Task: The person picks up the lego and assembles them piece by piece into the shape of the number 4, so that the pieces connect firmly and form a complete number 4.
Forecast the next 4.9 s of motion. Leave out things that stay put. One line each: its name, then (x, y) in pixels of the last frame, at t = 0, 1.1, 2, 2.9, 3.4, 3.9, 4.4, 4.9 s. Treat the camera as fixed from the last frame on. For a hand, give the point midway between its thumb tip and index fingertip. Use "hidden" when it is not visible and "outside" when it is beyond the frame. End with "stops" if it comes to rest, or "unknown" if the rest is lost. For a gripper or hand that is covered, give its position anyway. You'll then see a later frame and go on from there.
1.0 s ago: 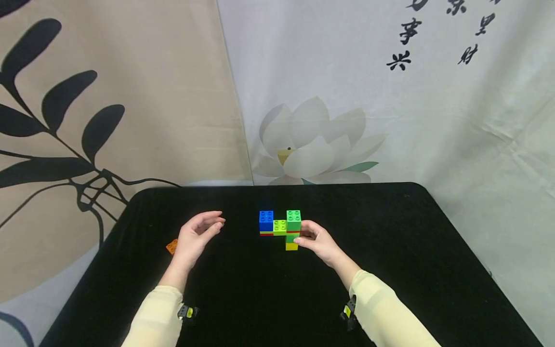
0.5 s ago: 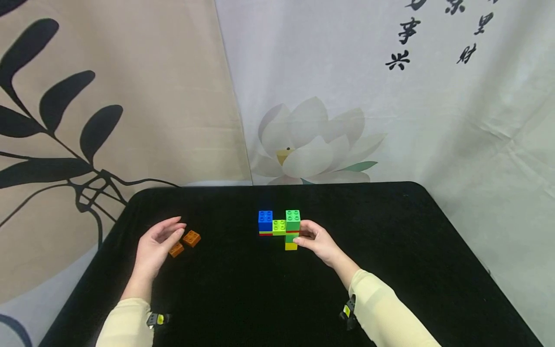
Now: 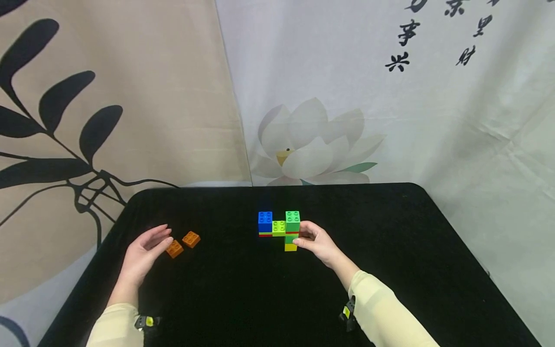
orange square lego brick: (174, 249) (174, 248) (184, 240) (227, 222) (252, 210) (276, 208) (290, 209) (294, 212)
left hand: (163, 232) (172, 245) (181, 240) (223, 220) (249, 207) (273, 206) (287, 209) (291, 211)

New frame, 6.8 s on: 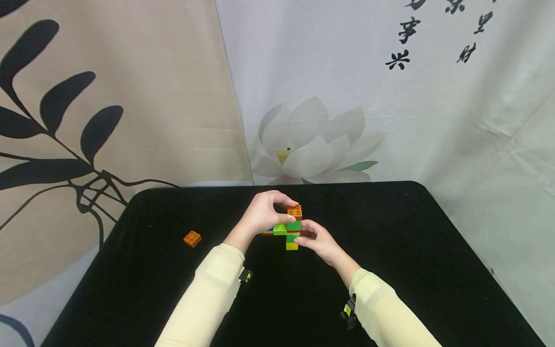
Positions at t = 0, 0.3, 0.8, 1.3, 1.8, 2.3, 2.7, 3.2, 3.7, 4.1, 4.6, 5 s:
orange square lego brick: (193, 239) (193, 239) (193, 239) (193, 239) (193, 239) (193, 239) (193, 239) (193, 239) (194, 242) (193, 242) (199, 241) (221, 233)
left hand: (290, 212) (290, 211) (283, 206) (241, 208) (210, 213) (196, 229) (191, 236) (189, 236) (188, 239) (188, 240) (193, 240) (215, 231)

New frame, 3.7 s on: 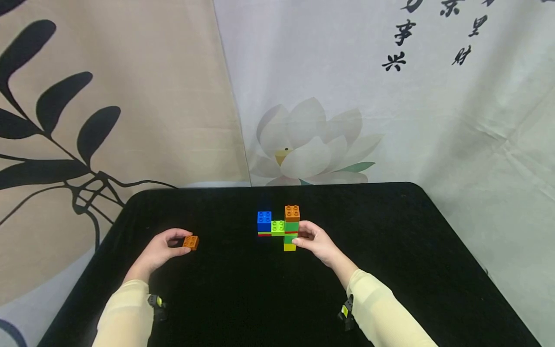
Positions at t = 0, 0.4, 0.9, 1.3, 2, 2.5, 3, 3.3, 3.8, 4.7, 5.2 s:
orange square lego brick: (191, 243) (190, 243) (197, 242) (218, 233) (257, 211) (265, 213) stops
left hand: (185, 241) (185, 241) (190, 241) (212, 232) (251, 209) (259, 211) (260, 212) (260, 215) stops

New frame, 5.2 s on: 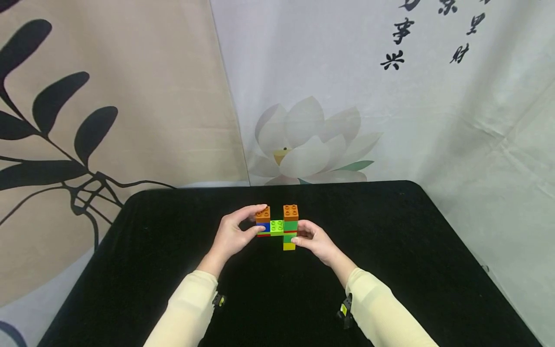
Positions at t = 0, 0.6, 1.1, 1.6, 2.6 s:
multicolored lego assembly: (279, 228) (279, 228) (283, 230) (285, 233) (287, 241)
right hand: (287, 232) (287, 232) (293, 225) (295, 224) (297, 231)

